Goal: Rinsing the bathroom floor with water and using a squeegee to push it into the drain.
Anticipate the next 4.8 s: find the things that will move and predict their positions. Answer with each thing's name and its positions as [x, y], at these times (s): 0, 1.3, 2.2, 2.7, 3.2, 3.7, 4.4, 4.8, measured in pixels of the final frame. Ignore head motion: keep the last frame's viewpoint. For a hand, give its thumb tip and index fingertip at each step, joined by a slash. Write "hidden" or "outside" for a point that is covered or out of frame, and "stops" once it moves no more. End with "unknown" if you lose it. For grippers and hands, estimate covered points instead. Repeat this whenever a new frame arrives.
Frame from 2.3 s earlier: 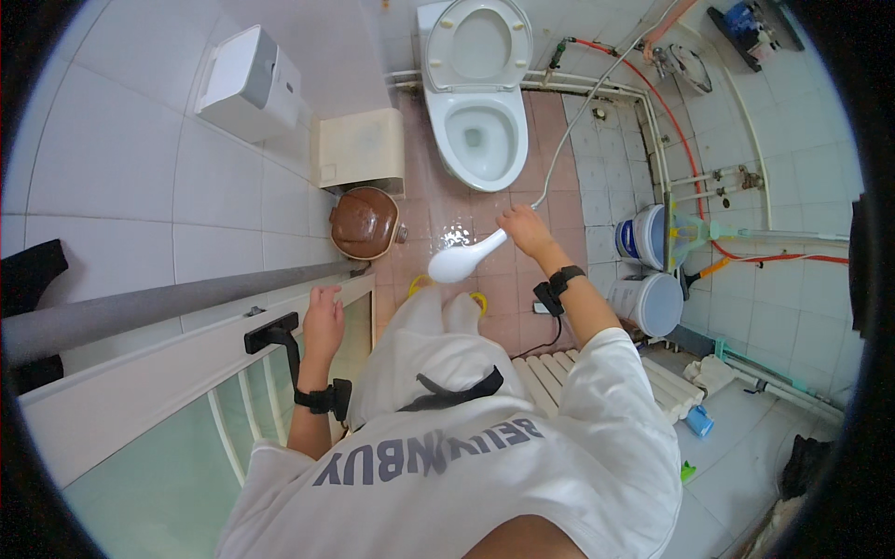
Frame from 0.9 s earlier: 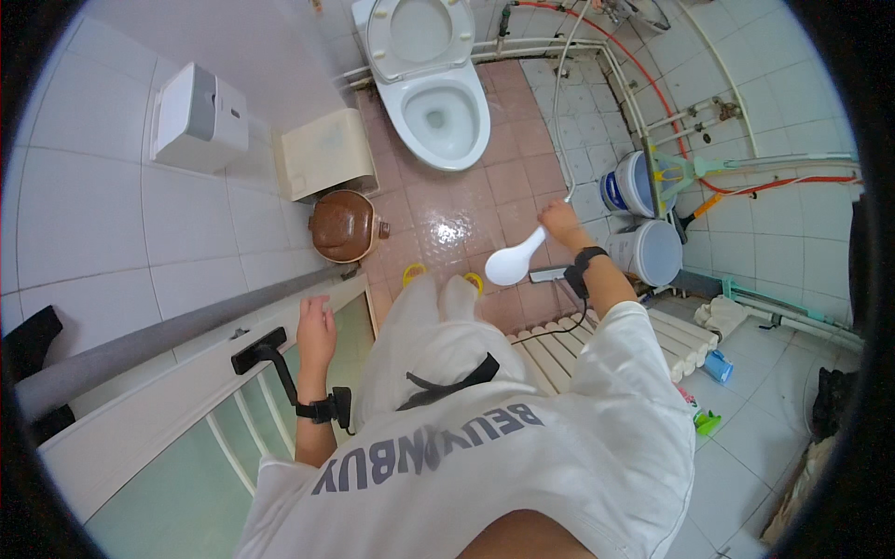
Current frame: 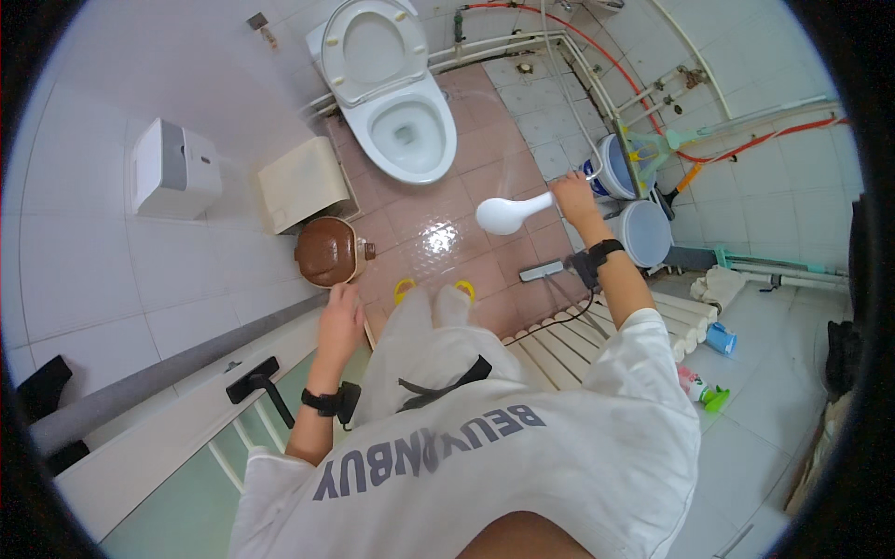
white handheld shower head: [515, 211] [556, 72] outside outside outside outside outside outside
left hand: [356, 302]/[355, 284] [522, 120]/[549, 78] [503, 54]/[509, 21] [509, 43]/[514, 12] [517, 35]/[518, 6] [510, 34]/[519, 12] [453, 54]/[440, 27] [440, 54]/[421, 31]
right hand: [559, 190]/[558, 190] [594, 113]/[587, 102] outside outside outside [570, 32]/[547, 10] [607, 12]/[605, 15] outside

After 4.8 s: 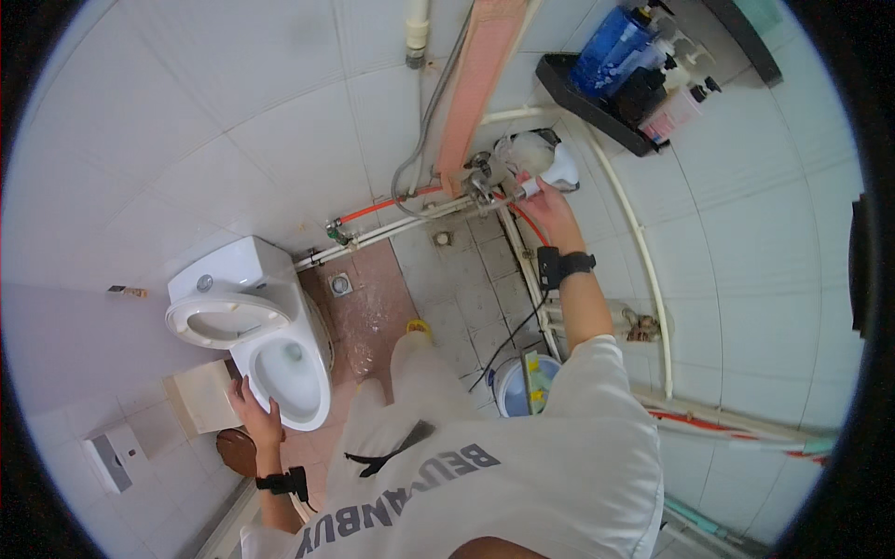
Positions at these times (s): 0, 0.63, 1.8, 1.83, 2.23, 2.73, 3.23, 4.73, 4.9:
white handheld shower head: [548, 179] [535, 140] [531, 150] stops
long-handled floor squeegee: [415, 555] [415, 555] [415, 555] [415, 555] [415, 555] [415, 555] [415, 555] [428, 504] [417, 507]
left hand: [269, 398]/[244, 374] [280, 411]/[257, 384] [327, 505]/[325, 498] [322, 509]/[319, 502] [285, 527]/[283, 518] [269, 549]/[270, 543] outside outside/[284, 558] [279, 558]/[283, 555]
right hand: [536, 173]/[526, 171] [517, 136]/[511, 140] [480, 469]/[480, 459] [474, 476]/[475, 466] [427, 540]/[435, 533] outside outside [437, 551]/[440, 556] [429, 549]/[422, 556]

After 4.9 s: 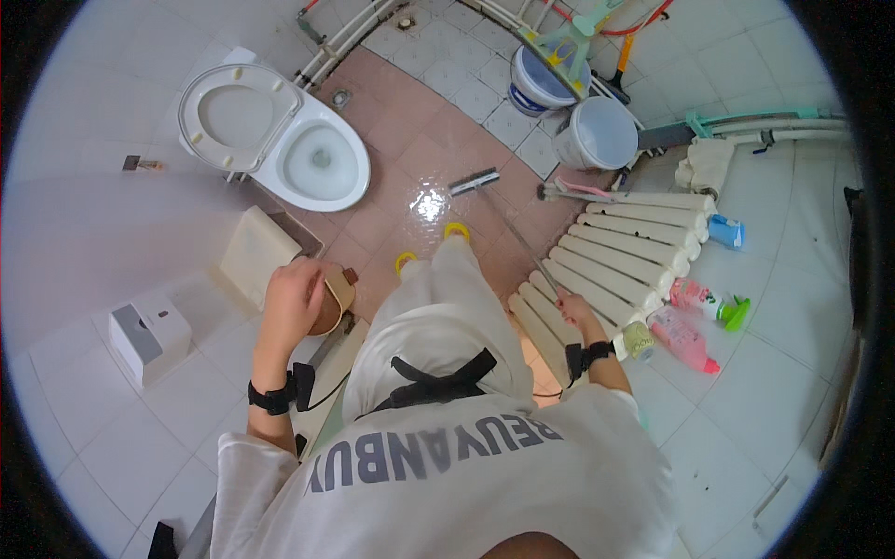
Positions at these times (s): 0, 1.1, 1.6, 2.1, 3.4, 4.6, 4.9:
long-handled floor squeegee: [515, 235] [448, 111] [416, 139] [389, 262] [371, 254] [380, 176] [391, 179]
left hand: [321, 274]/[325, 265] [274, 172]/[273, 163] [369, 296]/[361, 292] [506, 355]/[496, 355] [546, 299]/[537, 302] [551, 290]/[542, 291] [552, 297]/[542, 299]
right hand: [558, 283]/[556, 302] [532, 99]/[524, 100] [451, 66]/[445, 78] [395, 206]/[385, 216] [363, 190]/[359, 204] [387, 113]/[377, 134] [379, 102]/[375, 115]

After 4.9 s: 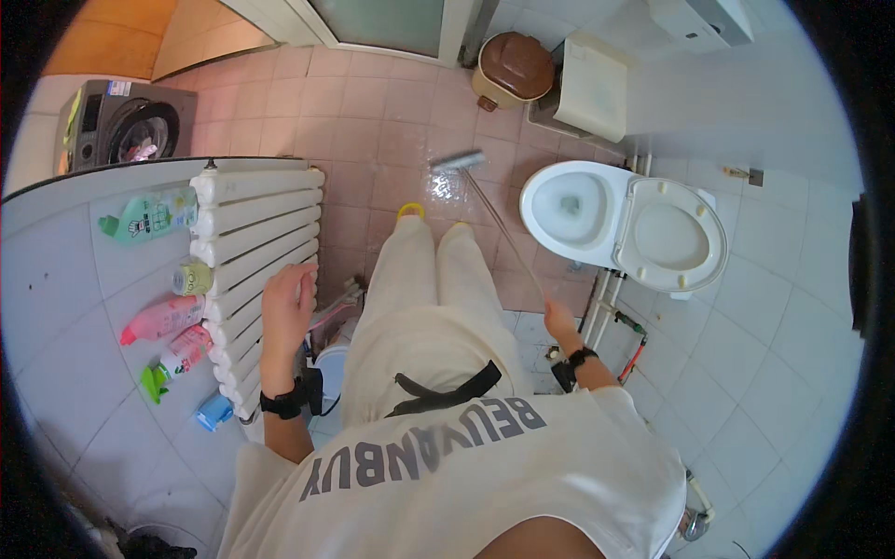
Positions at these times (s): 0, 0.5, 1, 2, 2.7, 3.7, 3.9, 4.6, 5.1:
long-handled floor squeegee: [499, 225] [435, 155] [451, 177] [399, 181] [495, 241] [481, 240] [426, 214] [484, 247] [416, 241]
left hand: [305, 275]/[312, 266] [284, 304]/[290, 293] [278, 294]/[281, 283] [277, 297]/[279, 283] [321, 379]/[323, 368] [314, 394]/[314, 384] [317, 389]/[318, 378] [324, 391]/[325, 383] [318, 408]/[317, 399]
right hand: [547, 301]/[544, 287] [491, 210]/[480, 191] [534, 242]/[521, 224] [475, 218]/[466, 208] [570, 285]/[559, 272] [563, 287]/[553, 271] [509, 251]/[496, 239] [565, 286]/[554, 274] [493, 258]/[482, 250]

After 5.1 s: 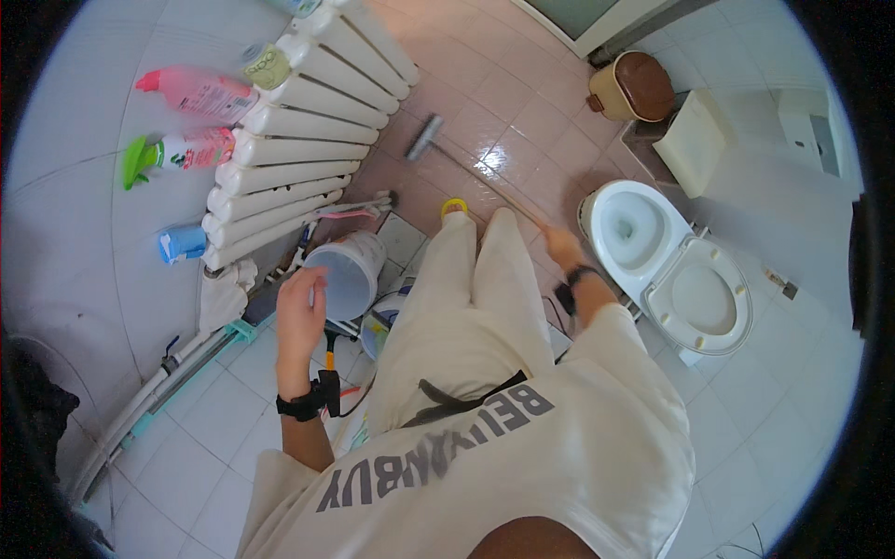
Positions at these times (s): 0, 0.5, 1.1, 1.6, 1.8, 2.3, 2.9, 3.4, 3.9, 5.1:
long-handled floor squeegee: [484, 179] [476, 193] [502, 203] [466, 179] [511, 206] [559, 234] [579, 293] [541, 219] [590, 309] [590, 312]
left hand: [320, 280]/[325, 270] [320, 282]/[326, 267] [306, 291]/[311, 280] [318, 287]/[327, 275] [327, 312]/[336, 300] [384, 328]/[393, 319] [410, 317]/[419, 310] [389, 324]/[398, 315] [392, 317]/[401, 309] [538, 450]/[588, 494]
right hand: [549, 232]/[541, 221] [553, 248]/[553, 249] [587, 269]/[574, 246] [535, 228]/[522, 211] [574, 268]/[563, 251] [595, 313]/[591, 296] [593, 371]/[596, 350] [575, 297]/[573, 278] [614, 382]/[614, 364] [614, 396]/[615, 374]

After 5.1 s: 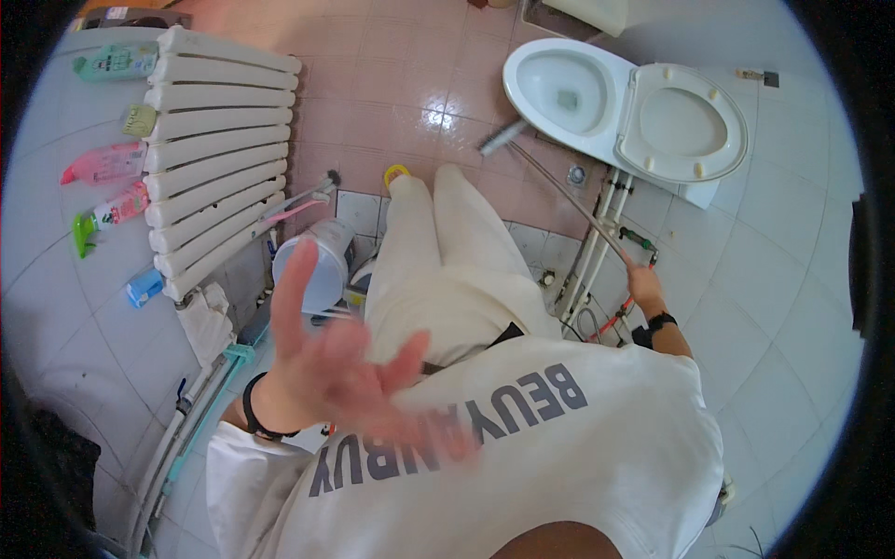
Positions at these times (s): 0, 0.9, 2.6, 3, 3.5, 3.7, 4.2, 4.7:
long-handled floor squeegee: [562, 191] [584, 206] [459, 173] [592, 232] [503, 202] [534, 212] [584, 228] [537, 192]
left hand: [412, 334]/[438, 382] [342, 312]/[310, 348] [267, 333]/[224, 323] [290, 326]/[253, 315] [285, 337]/[242, 335] unknown
right hand: [633, 273]/[623, 247] [649, 278]/[637, 253] [533, 221]/[522, 207] [647, 286]/[635, 265] [584, 249]/[563, 228] [611, 262]/[591, 240] [646, 289]/[635, 267] [602, 245]/[588, 226]

